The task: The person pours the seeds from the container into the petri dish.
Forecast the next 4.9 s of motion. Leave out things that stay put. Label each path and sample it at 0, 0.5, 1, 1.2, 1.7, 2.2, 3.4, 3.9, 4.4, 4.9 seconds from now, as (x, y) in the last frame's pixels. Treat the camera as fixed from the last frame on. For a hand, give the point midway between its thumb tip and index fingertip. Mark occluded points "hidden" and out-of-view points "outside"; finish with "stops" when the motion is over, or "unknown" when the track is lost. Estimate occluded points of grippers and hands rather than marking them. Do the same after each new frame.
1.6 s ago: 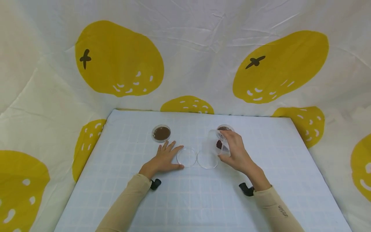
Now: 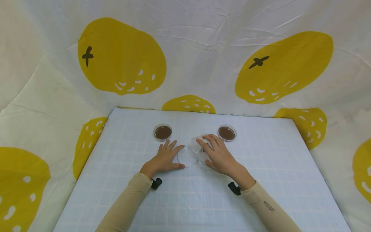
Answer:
clear plastic seed container: (201, 146) (200, 145) (200, 144) (200, 144) (200, 143) (200, 144) (207, 145) (215, 145) (224, 142) (229, 141)
right hand: (201, 152) (200, 152) (199, 152) (199, 152) (199, 152) (198, 152) (209, 148) (217, 146) (229, 144) (237, 144)

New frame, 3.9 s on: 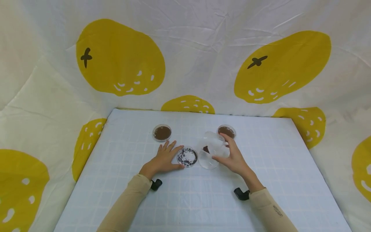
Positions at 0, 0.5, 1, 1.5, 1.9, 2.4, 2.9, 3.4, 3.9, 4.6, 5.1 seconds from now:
clear plastic seed container: (214, 145) (223, 142) (229, 141) (248, 141) (257, 143) (263, 143) stops
right hand: (217, 146) (228, 144) (236, 144) (255, 144) (265, 145) (271, 146) (270, 147) (269, 146) (275, 143) (250, 144) (228, 153)

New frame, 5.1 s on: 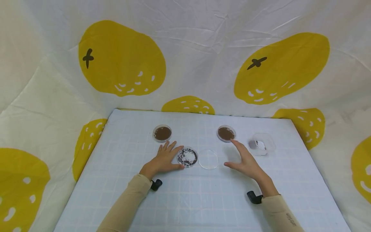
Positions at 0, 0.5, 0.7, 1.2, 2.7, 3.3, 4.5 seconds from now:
clear petri dish lid: (208, 159) (208, 159) (208, 159) (208, 159) (209, 156) (203, 154) (190, 154)
right hand: (228, 153) (217, 160) (215, 160) (213, 161) (209, 156) (201, 154) (188, 155)

